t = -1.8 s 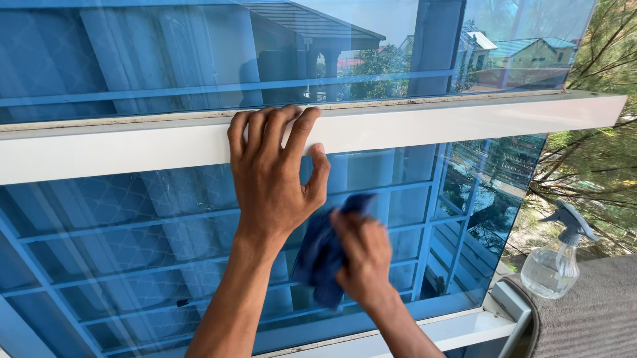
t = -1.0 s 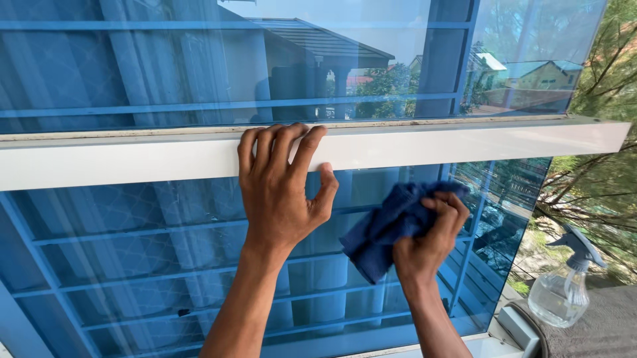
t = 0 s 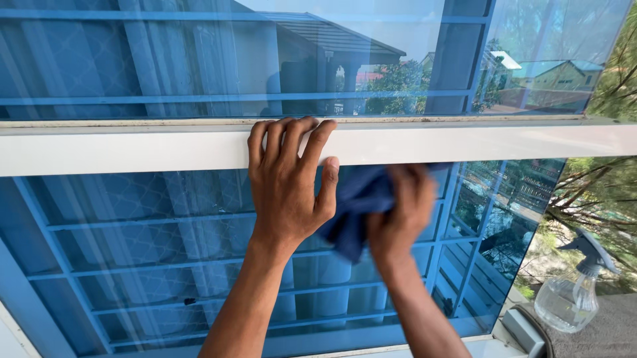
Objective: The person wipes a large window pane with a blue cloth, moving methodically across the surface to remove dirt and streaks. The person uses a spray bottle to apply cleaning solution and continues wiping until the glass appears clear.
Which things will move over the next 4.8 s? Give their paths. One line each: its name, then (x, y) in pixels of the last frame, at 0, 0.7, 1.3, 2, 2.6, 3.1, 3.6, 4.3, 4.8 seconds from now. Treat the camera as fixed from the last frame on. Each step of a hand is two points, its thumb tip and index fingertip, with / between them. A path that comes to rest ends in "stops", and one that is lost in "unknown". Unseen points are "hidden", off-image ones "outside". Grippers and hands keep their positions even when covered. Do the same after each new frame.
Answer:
blue cloth: (363, 207) (347, 234) (363, 214) (291, 228) (236, 250) (213, 246) (183, 260) (251, 227) (261, 264)
left hand: (335, 158)/(331, 124) (330, 158)/(327, 122) (330, 157)/(327, 122) (240, 157)/(223, 121) (194, 161)/(184, 122) (117, 149)/(115, 117) (114, 147)/(105, 118) (113, 153)/(112, 121) (105, 156)/(107, 122)
right hand: (378, 196)/(387, 167) (362, 243)/(359, 194) (358, 218)/(372, 173) (308, 241)/(306, 185) (260, 264)/(244, 206) (236, 270)/(218, 208) (209, 281)/(180, 224) (264, 222)/(268, 182) (275, 263)/(275, 223)

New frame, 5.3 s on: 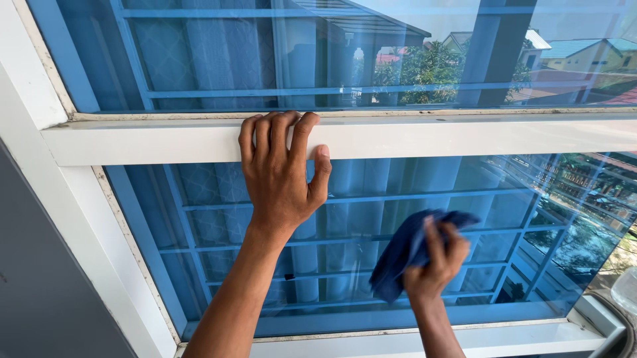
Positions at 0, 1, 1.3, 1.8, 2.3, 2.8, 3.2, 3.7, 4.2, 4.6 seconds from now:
blue cloth: (408, 251) (413, 301) (364, 321) (362, 336) (341, 313) (337, 270) (332, 200) (327, 188) (331, 189) (334, 199)
left hand: (326, 143)/(314, 118) (329, 143)/(318, 118) (326, 139)/(314, 114) (322, 136)/(311, 110) (322, 144)/(314, 113) (311, 155)/(311, 114) (255, 144)/(242, 113) (248, 148)/(244, 110) (233, 147)/(234, 110) (237, 147)/(232, 110)
right hand: (416, 250)/(431, 217) (414, 303)/(423, 273) (381, 334)/(373, 306) (383, 352)/(375, 320) (361, 320)/(361, 300) (356, 276)/(353, 254) (347, 218)/(342, 185) (336, 190)/(363, 152) (340, 186)/(364, 157) (334, 199)/(347, 165)

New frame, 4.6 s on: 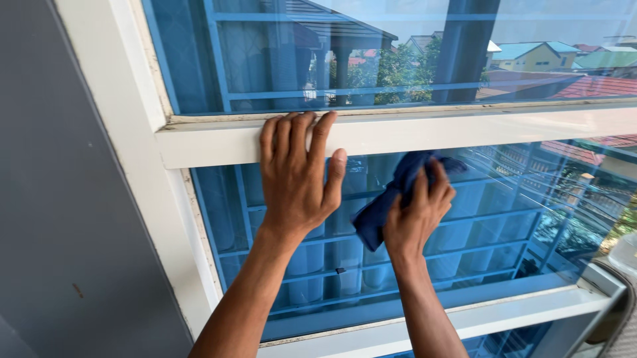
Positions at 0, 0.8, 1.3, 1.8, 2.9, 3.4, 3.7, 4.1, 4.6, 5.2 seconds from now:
blue cloth: (396, 195) (341, 203) (386, 194) (413, 216) (400, 267) (392, 277) (390, 261) (429, 283) (414, 315) (406, 219)
left hand: (346, 147)/(332, 113) (330, 147)/(329, 114) (335, 147)/(336, 117) (332, 146)/(334, 116) (337, 144)/(337, 117) (336, 140)/(339, 113) (336, 141)/(338, 114) (335, 143)/(336, 115) (339, 142)/(341, 112) (262, 145)/(261, 108)
right hand: (394, 195)/(410, 163) (330, 237)/(328, 203) (387, 196)/(404, 164) (413, 218)/(425, 191) (403, 272)/(409, 243) (392, 283)/(393, 258) (386, 266)/(395, 243) (425, 287)/(434, 267) (413, 318)/(419, 300) (414, 212)/(436, 194)

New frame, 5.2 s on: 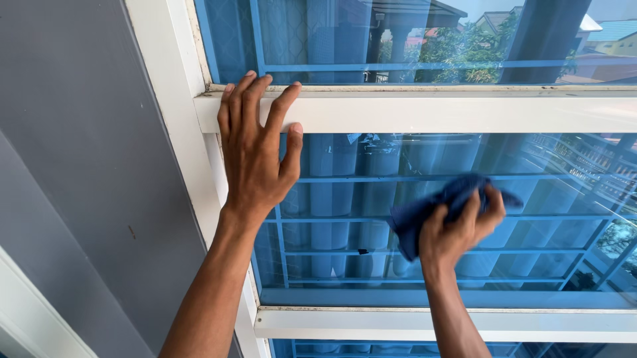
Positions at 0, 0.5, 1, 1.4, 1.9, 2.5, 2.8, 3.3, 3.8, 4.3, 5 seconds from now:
blue cloth: (438, 211) (417, 182) (410, 192) (354, 220) (357, 248) (354, 267) (375, 220) (402, 233) (382, 271) (376, 302) (374, 203)
left hand: (298, 124)/(301, 88) (287, 124)/(288, 89) (288, 125)/(289, 93) (293, 126)/(294, 95) (295, 126)/(296, 95) (295, 127)/(297, 95) (294, 128)/(296, 97) (295, 128)/(297, 101) (291, 127)/(293, 98) (289, 128)/(292, 96) (355, 246)/(369, 214)
right hand: (447, 204)/(474, 188) (420, 176)/(440, 148) (410, 189)/(428, 157) (355, 226)/(354, 195) (358, 253)/(350, 226) (356, 276)/(344, 252) (373, 226)/(385, 202) (397, 238)/(412, 216) (388, 280)/(385, 255) (385, 314)/(370, 292) (362, 214)/(382, 199)

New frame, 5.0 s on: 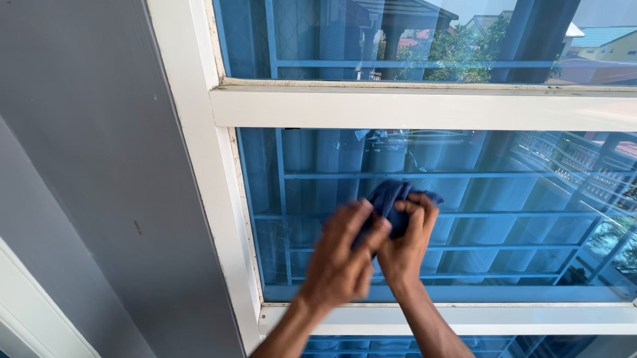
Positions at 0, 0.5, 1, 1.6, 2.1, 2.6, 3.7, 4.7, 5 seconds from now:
blue cloth: (390, 209) (371, 174) (355, 220) (368, 215) (369, 248) (335, 258) (362, 282) (308, 288) (288, 269)
left hand: (373, 252)/(389, 220) (401, 199)/(417, 166) (384, 240)/(385, 210) (389, 224)/(388, 194) (393, 260)/(388, 232) (356, 259)/(337, 240) (383, 295)/(364, 270) (321, 288)/(281, 291) (307, 270)/(271, 266)
right hand: (376, 220)/(397, 206) (487, 140)/(480, 122) (461, 107)/(456, 101) (451, 113)/(446, 103) (447, 117)/(443, 103) (445, 118)/(439, 103) (444, 119)/(439, 103) (447, 117)/(442, 100) (449, 116)/(443, 101)

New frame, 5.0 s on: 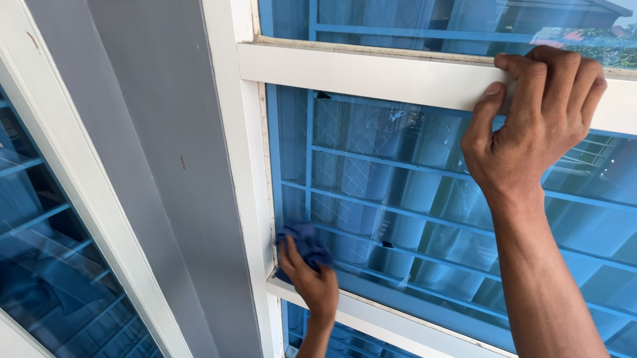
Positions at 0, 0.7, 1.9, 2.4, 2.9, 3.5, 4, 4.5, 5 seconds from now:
blue cloth: (304, 249) (303, 242) (328, 213) (323, 174) (327, 171) (298, 145) (300, 148) (352, 160) (443, 224)
left hand: (322, 255)/(288, 240) (316, 254)/(282, 232) (347, 233)/(343, 191) (348, 197)/(331, 148) (352, 194)/(339, 145) (328, 163)/(291, 109) (327, 151)/(287, 105) (367, 184)/(343, 130) (475, 243)/(511, 228)
right hand: (511, 105)/(504, 83) (521, 111)/(515, 90) (530, 114)/(526, 96) (537, 114)/(531, 97) (537, 113)/(532, 96) (533, 113)/(530, 92) (536, 112)/(532, 90) (513, 100)/(515, 79) (518, 97)/(528, 90)

